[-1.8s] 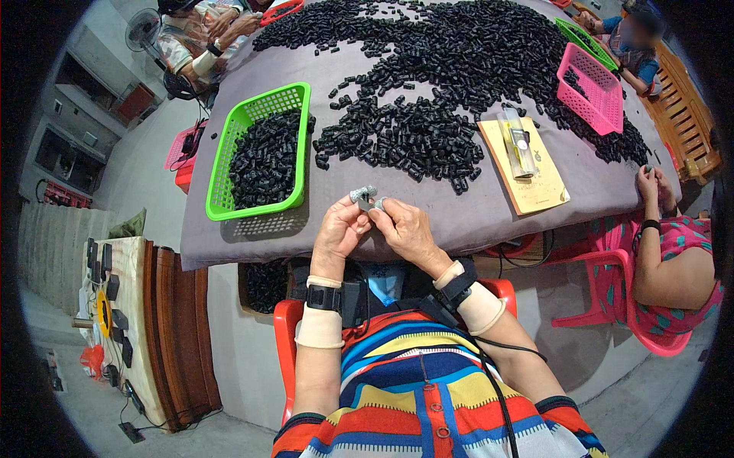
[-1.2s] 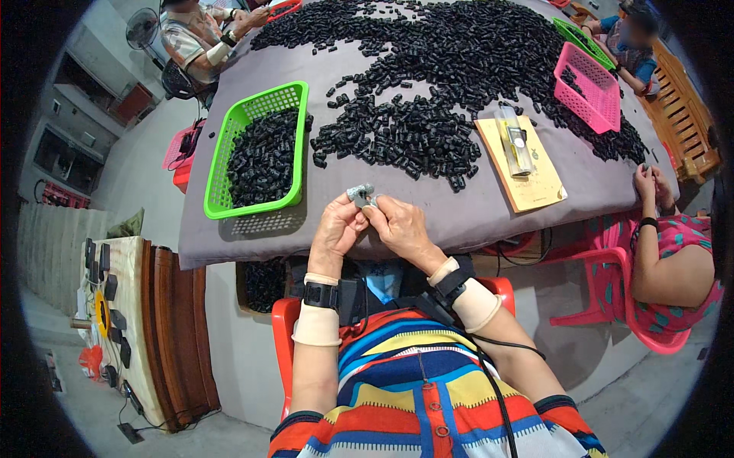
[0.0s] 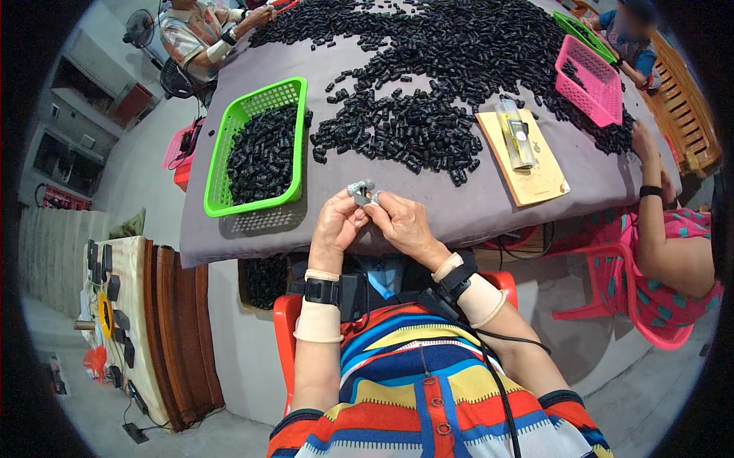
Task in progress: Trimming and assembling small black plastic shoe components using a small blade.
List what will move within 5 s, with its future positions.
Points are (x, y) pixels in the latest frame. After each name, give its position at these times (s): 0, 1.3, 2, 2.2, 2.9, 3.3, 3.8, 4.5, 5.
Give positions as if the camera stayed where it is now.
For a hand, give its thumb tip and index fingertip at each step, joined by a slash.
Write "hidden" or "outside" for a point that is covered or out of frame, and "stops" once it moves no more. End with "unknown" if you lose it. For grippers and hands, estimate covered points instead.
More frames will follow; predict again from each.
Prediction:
small metal blade: (364, 200) (374, 189) (384, 182) (387, 183) (392, 179) (382, 181) (368, 196) (377, 188) (376, 186)
small black plastic component: hidden hidden hidden (367, 157) (375, 183) (372, 187) (365, 187) stops
left hand: (358, 195)/(365, 185) (360, 192)/(365, 184) (326, 157)/(326, 146) (362, 159)/(365, 150) (370, 175)/(377, 176) (364, 185)/(368, 177) (357, 187)/(365, 177) (357, 191)/(365, 179) (356, 193)/(362, 180)
right hand: (370, 207)/(381, 210) (381, 197)/(391, 206) (387, 191)/(395, 204) (391, 189)/(395, 204) (395, 184)/(398, 201) (389, 188)/(395, 201) (377, 203)/(386, 208) (383, 195)/(394, 205) (384, 194)/(396, 205)

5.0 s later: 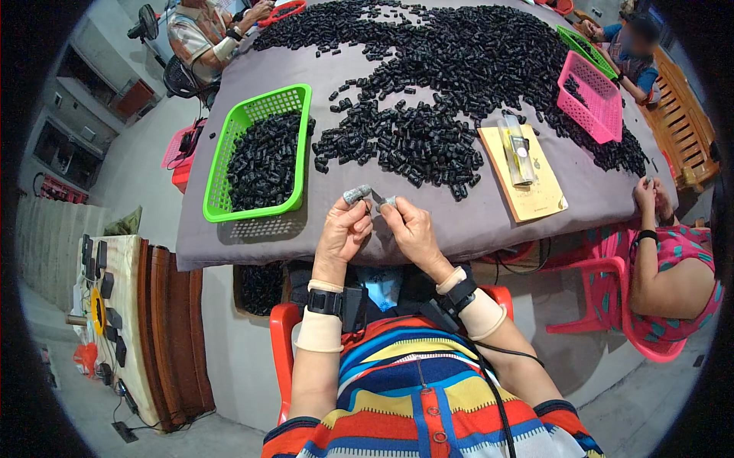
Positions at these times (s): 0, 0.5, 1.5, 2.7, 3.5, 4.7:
small metal blade: (377, 198) (370, 207) (367, 208) (365, 207) (366, 209) (383, 194)
left hand: (357, 204)/(364, 191) (359, 203)/(367, 188) (356, 201)/(366, 193) (361, 207)/(368, 192) (360, 206)/(368, 193) (352, 169)/(354, 160)
right hand: (385, 206)/(396, 218) (379, 215)/(389, 220) (376, 216)/(386, 221) (371, 214)/(380, 219) (373, 217)/(382, 221) (389, 203)/(398, 217)

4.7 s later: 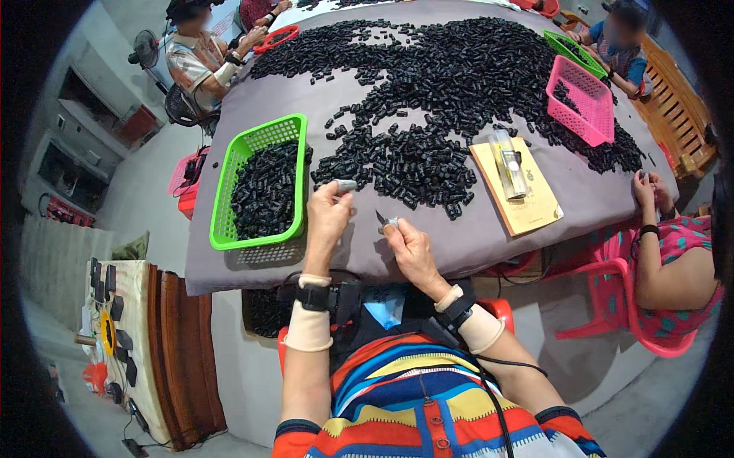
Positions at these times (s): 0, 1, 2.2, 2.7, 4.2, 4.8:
small metal blade: (382, 219) (393, 213) (383, 217) (371, 229) (367, 232) (365, 234)
small black plastic component: hidden (381, 233) (373, 227) (365, 226) stops
left hand: (351, 195)/(353, 186) (374, 233)/(381, 228) (367, 224)/(370, 214) (359, 227)/(364, 213) stops
right hand: (388, 227)/(397, 240) (386, 227)/(397, 231) (385, 229)/(395, 234) (381, 235)/(390, 243) (373, 238)/(381, 242) (373, 241)/(383, 245)

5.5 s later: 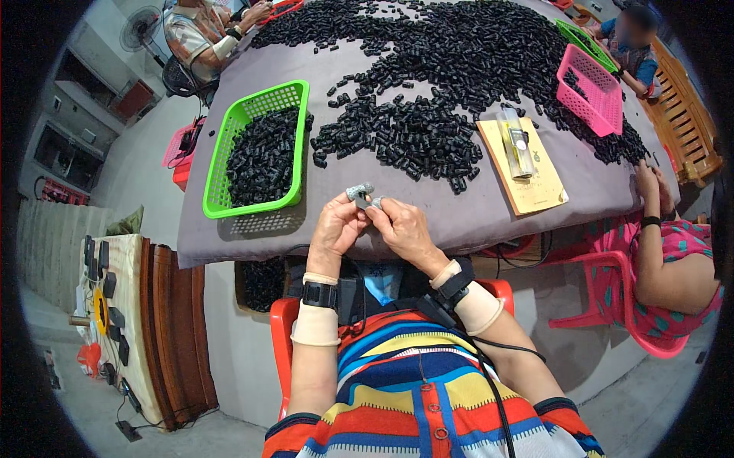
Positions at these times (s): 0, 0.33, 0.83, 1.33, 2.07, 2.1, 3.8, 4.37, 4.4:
small metal blade: (364, 203) (363, 202) (363, 202) (375, 195) stops
left hand: (360, 199)/(367, 187) (359, 198)/(366, 187) (360, 199)/(367, 187) (354, 198)/(363, 186) (357, 197)/(363, 184) (357, 197)/(363, 184) (344, 151)/(342, 144) (347, 166)/(342, 160) (348, 167)/(342, 162)
right hand: (372, 210)/(381, 214) (371, 210)/(381, 214) (371, 209)/(381, 214) (381, 202)/(392, 212) stops

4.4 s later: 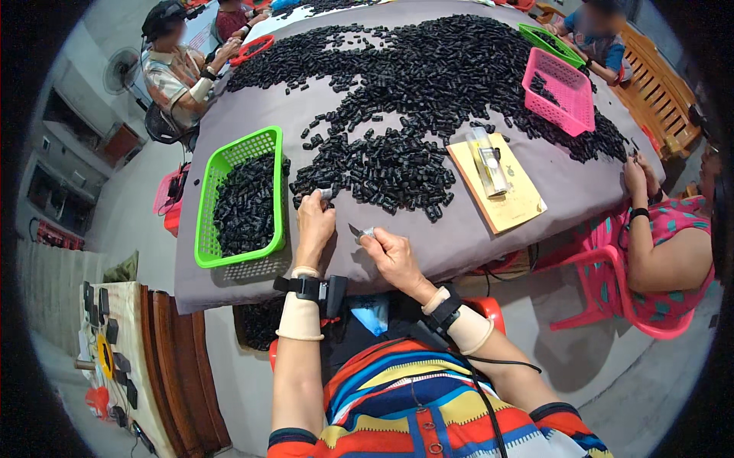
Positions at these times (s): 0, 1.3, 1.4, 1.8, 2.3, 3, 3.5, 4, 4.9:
small metal blade: (357, 231) (368, 216) (363, 220) (362, 219) (347, 243) (346, 242) (344, 242) (343, 241) (353, 232)
small black plastic component: (325, 202) (351, 234) (350, 235) (345, 235) (343, 234) (343, 235) (342, 235) (342, 233) (346, 238)
left hand: (328, 207)/(321, 202) (348, 236)/(349, 224) (345, 236)/(346, 224) (339, 236)/(341, 224) stops
right hand: (364, 239)/(372, 246) (374, 223)/(377, 237) (373, 225)/(377, 237) (368, 228)/(375, 239) (357, 246)/(368, 249) (356, 246)/(367, 250) (354, 247)/(364, 249) (351, 245)/(363, 248) (360, 240)/(370, 245)

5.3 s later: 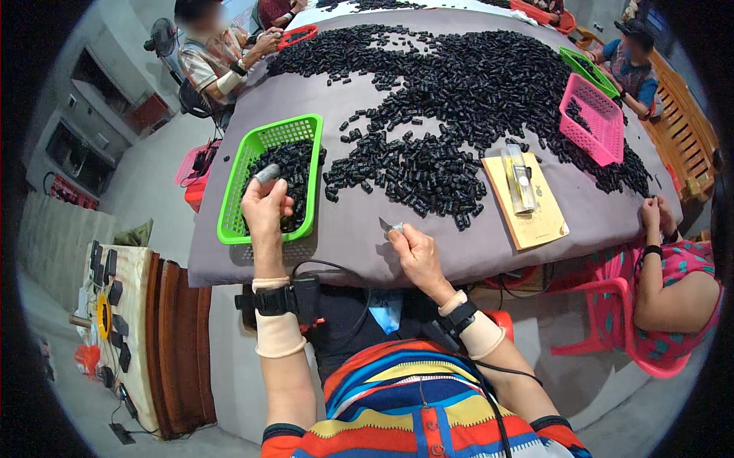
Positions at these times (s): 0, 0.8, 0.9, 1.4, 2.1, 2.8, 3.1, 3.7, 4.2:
small black plastic component: hidden (364, 194) (378, 217) (378, 225) stops
left hand: (286, 182)/(280, 172) (364, 198)/(366, 193) (373, 210)/(378, 210) (370, 222)/(377, 214) (370, 227)/(377, 216) stops

